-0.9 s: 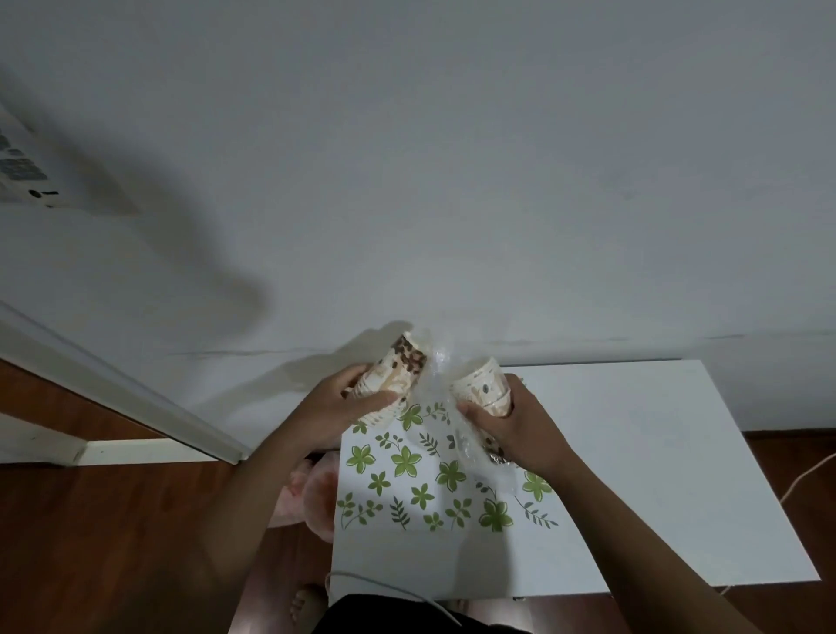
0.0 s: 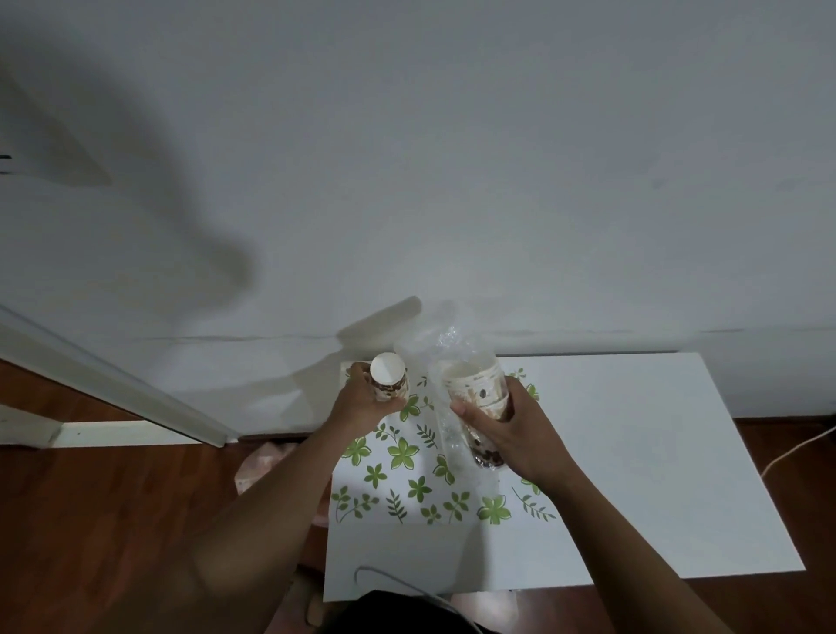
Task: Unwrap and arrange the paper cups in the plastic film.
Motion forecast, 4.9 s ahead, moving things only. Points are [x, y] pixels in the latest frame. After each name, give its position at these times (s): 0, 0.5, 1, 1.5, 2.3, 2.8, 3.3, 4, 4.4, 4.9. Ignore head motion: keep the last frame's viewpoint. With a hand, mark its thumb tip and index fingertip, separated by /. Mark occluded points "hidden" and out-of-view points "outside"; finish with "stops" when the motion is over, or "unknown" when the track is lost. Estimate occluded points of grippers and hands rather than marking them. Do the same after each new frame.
stack of patterned paper cups: [479, 408] [446, 378] [460, 387] [462, 392] [445, 402] [404, 372] [371, 343] [363, 333] [384, 373] [384, 375]
clear plastic film sleeve: [458, 379] [452, 337] [427, 366] [434, 403] [437, 426] [487, 382] [506, 366] [496, 365] [501, 368] [426, 383]
left hand: [406, 405]/[371, 373] [456, 415]/[415, 355] [411, 405]/[406, 371] [385, 398]/[397, 390] [391, 426]/[411, 416] [385, 380]/[386, 368] [365, 352]/[355, 347] [379, 351]/[359, 334] [402, 398]/[373, 367] [352, 356]/[353, 350]
right hand: [457, 402]/[479, 388] [451, 361]/[433, 360] [434, 393]/[443, 379] [451, 434]/[470, 389] [452, 451]/[463, 395] [506, 388]/[535, 394] [527, 360]/[524, 384] [522, 357]/[503, 379] [522, 367]/[501, 383] [452, 396]/[433, 388]

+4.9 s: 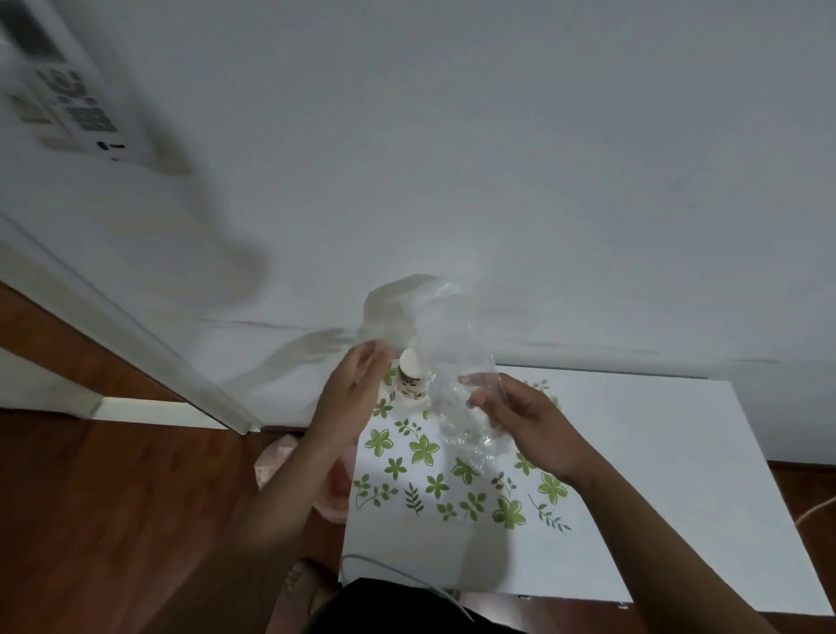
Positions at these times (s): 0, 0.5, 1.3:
clear plastic film sleeve: [457, 376] [331, 403] [291, 424]
left hand: [391, 345]/[390, 342] [290, 384]/[298, 391] [291, 423]/[275, 414]
right hand: [481, 390]/[463, 382] [396, 402]/[386, 401] [364, 454]/[389, 420]

